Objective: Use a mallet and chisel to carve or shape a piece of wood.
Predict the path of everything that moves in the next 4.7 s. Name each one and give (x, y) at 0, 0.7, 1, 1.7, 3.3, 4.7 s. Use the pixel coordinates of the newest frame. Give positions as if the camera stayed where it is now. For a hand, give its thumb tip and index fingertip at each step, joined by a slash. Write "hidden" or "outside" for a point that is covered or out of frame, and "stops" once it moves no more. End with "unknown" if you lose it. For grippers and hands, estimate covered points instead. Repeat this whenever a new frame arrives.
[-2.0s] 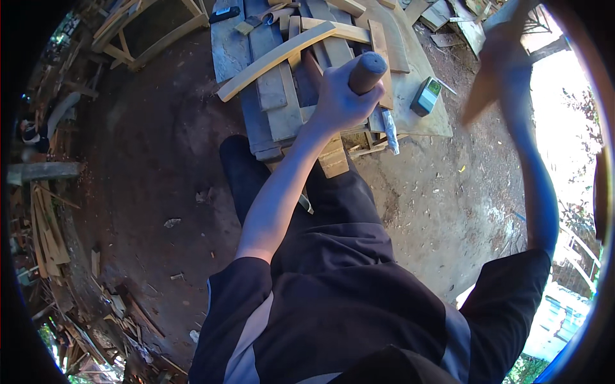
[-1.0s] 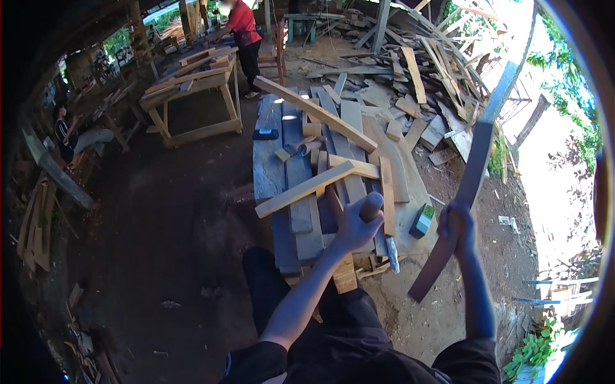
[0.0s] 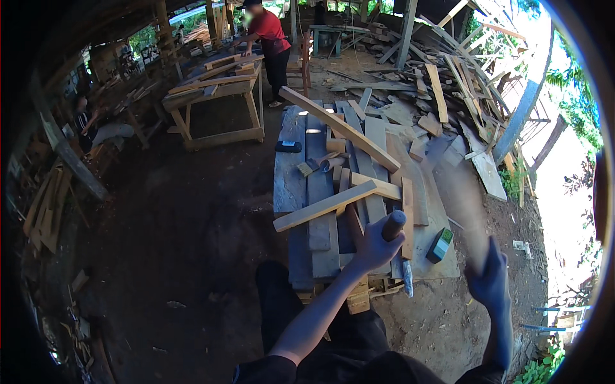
wooden-handled chisel: (391, 228) (389, 230) (385, 232) (366, 226) (330, 238) hidden
wooden batten mallet: (467, 213) (493, 174) (431, 228) (474, 194) (479, 208) (379, 255)
left hand: (398, 233)/(394, 231) (400, 234)/(397, 227) (400, 233)/(396, 228) (388, 226)/(380, 230) (358, 240)/(345, 247) (356, 256)/(351, 257)
right hand: (479, 257)/(485, 251) (492, 218)/(498, 216) (468, 246)/(473, 237) (473, 231)/(479, 228) (452, 217)/(465, 199) (427, 263)/(431, 238)

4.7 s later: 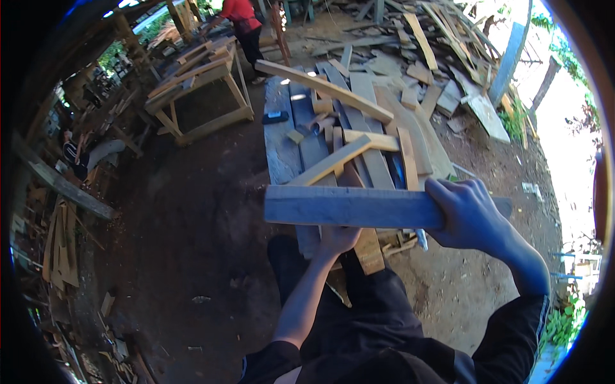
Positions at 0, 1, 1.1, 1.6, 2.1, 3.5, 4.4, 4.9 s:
wooden-handled chisel: hidden (360, 210) (352, 208) (365, 202) (359, 218) (326, 223) (332, 219) (348, 213)
wooden batten mallet: (384, 208) (399, 194) (408, 187) (421, 66) (410, 189) (393, 213) (410, 227) (430, 218)
left hand: (363, 212)/(358, 215) (378, 206)/(369, 214) (374, 205)/(365, 213) (383, 202)/(375, 206) (377, 210)/(366, 219) (352, 209)/(339, 218) (358, 208)/(345, 216) (373, 203)/(361, 213)
right hand: (436, 212)/(436, 184) (457, 212)/(462, 199) (460, 209)/(466, 194) (457, 121)/(472, 92) (419, 229)/(430, 222) (400, 248)/(411, 234) (417, 241)/(425, 221) (439, 237)/(445, 213)

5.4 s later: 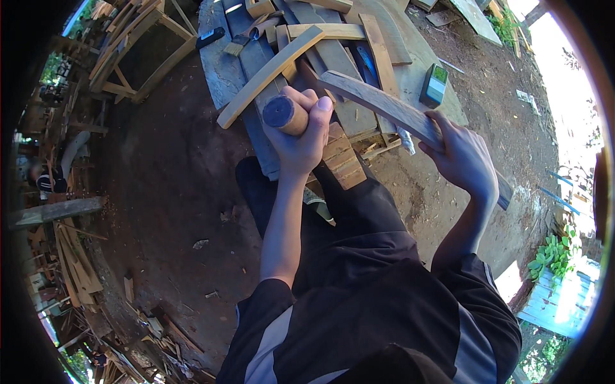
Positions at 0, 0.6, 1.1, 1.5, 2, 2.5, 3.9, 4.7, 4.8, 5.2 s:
wooden-handled chisel: (292, 118) (276, 116) (312, 104) (332, 100) (340, 90) (346, 84) (353, 75) (348, 94) (326, 102) (279, 92)
wooden batten mallet: (411, 120) (466, 35) (416, 25) outside (371, 45) (381, 53) (520, 35) (402, 50) (431, 76) (455, 95)
left hand: (330, 100)/(314, 116) (312, 100)/(298, 114) (341, 97)/(331, 106) (359, 94)/(351, 99) (360, 91)/(357, 79) (363, 85)/(358, 70) (365, 69)/(355, 80) (364, 88)/(353, 98) (353, 88)/(339, 100) (307, 65)/(302, 79)
right hand: (428, 146)/(433, 119) (443, 52)/(456, 26) (399, 49)/(411, 3) (442, 27)/outside (446, 75)/(455, 52) (446, 89)/(444, 59) (483, 58)/(487, 38) (460, 82)/(469, 61) (469, 96)/(474, 71) (472, 122)/(481, 109)

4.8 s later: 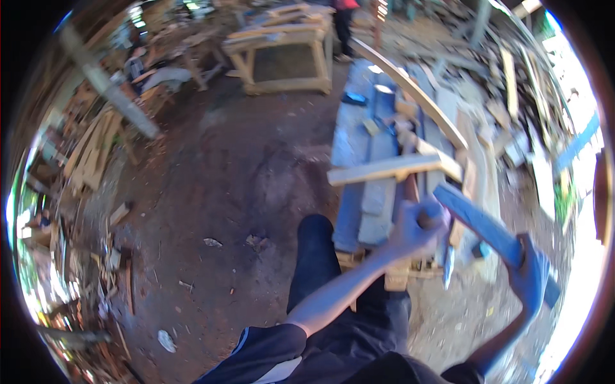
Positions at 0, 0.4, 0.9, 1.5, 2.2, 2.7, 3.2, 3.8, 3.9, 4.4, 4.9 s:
wooden-handled chisel: (426, 219) (407, 195) (427, 198) (428, 199) (445, 215) (453, 212) (448, 209) (459, 209) (447, 204) (452, 200) (443, 197)
wooden batten mallet: (493, 233) (500, 253) (486, 255) (488, 244) (489, 190) (487, 208) (518, 179) (575, 237) (479, 203) (504, 197) (528, 192)
left hand: (447, 220)/(435, 223) (435, 189)/(426, 195) (448, 194)/(436, 208) (450, 201)/(439, 206) (458, 218)/(454, 211) (461, 217)/(458, 208) (460, 212)/(454, 209) (467, 215)/(463, 204) (458, 206)/(453, 199) (461, 205)/(455, 197) (454, 204)/(449, 208)
right hand: (510, 258)/(523, 240) (501, 278)/(512, 271) (489, 277)/(501, 266) (489, 269)/(502, 261) (515, 243)/(522, 235) (512, 252)/(523, 236) (537, 226)/(546, 220) (548, 231)/(553, 223) (503, 245)/(511, 237) (519, 237)/(532, 218) (524, 240)/(537, 237)

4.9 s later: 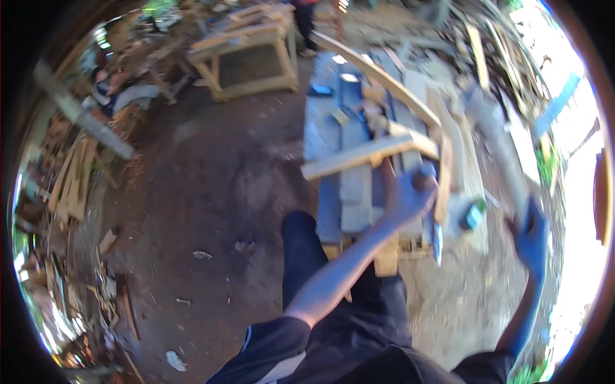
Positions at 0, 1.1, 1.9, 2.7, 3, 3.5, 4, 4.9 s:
wooden-handled chisel: (422, 179) (406, 178) (412, 178) (381, 185) (381, 186) (380, 183) (370, 198) (384, 205)
wooden batten mallet: (507, 163) (501, 201) (522, 196) (470, 157) (515, 213) (456, 146) (506, 190) (500, 208)
left hand: (434, 184)/(429, 189) (427, 178)/(418, 183) (430, 179)/(421, 181) (406, 182)/(394, 190) (407, 184)/(397, 191) (406, 186)/(393, 193) (398, 193)/(384, 199) (407, 202)/(392, 209)
right hand: (509, 211)/(522, 206) (492, 221)/(504, 219) (497, 188)/(517, 183) (475, 179)/(488, 169) (480, 175)/(485, 164) (473, 181)/(480, 163) (488, 192)/(501, 182) (457, 170)/(467, 148)

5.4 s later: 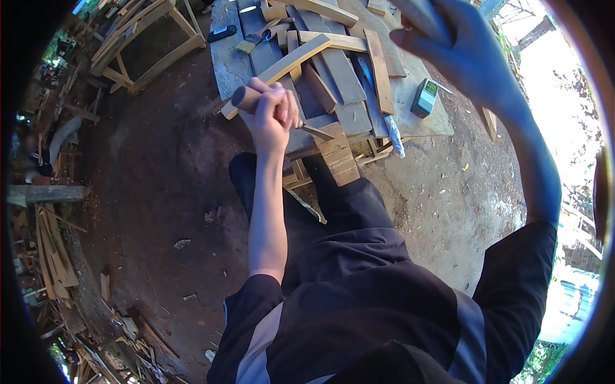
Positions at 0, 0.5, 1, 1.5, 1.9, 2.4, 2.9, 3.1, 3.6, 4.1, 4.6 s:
wooden-handled chisel: (267, 108) (257, 127) (263, 129) (266, 124) (272, 112) (262, 138) (264, 126) (263, 134) (262, 133) (265, 131) (276, 130)
wooden batten mallet: (430, 24) (408, 45) (402, 18) (308, 77) (355, 0) (376, 105) (348, 123) (344, 127) (342, 128) (344, 130) (419, 32)
left hand: (282, 92)/(272, 103) (270, 104)/(261, 117) (282, 111)/(273, 117) (293, 111)/(282, 121) (296, 104)/(285, 117) (275, 114)/(267, 125) (278, 103)/(269, 113) (275, 109)/(266, 120) (276, 110)/(266, 117) (280, 111)/(271, 117) (295, 111)/(282, 121)
right hand: (390, 34)/(404, 9) (387, 62)/(397, 45) (365, 30)/(379, 16) (334, 62)/(320, 36) (374, 31)/(377, 13) (371, 133)/(385, 126) (343, 155)/(359, 144) (341, 157)/(352, 146) (339, 156)/(348, 145) (339, 157)/(347, 146) (372, 27)/(388, 18)

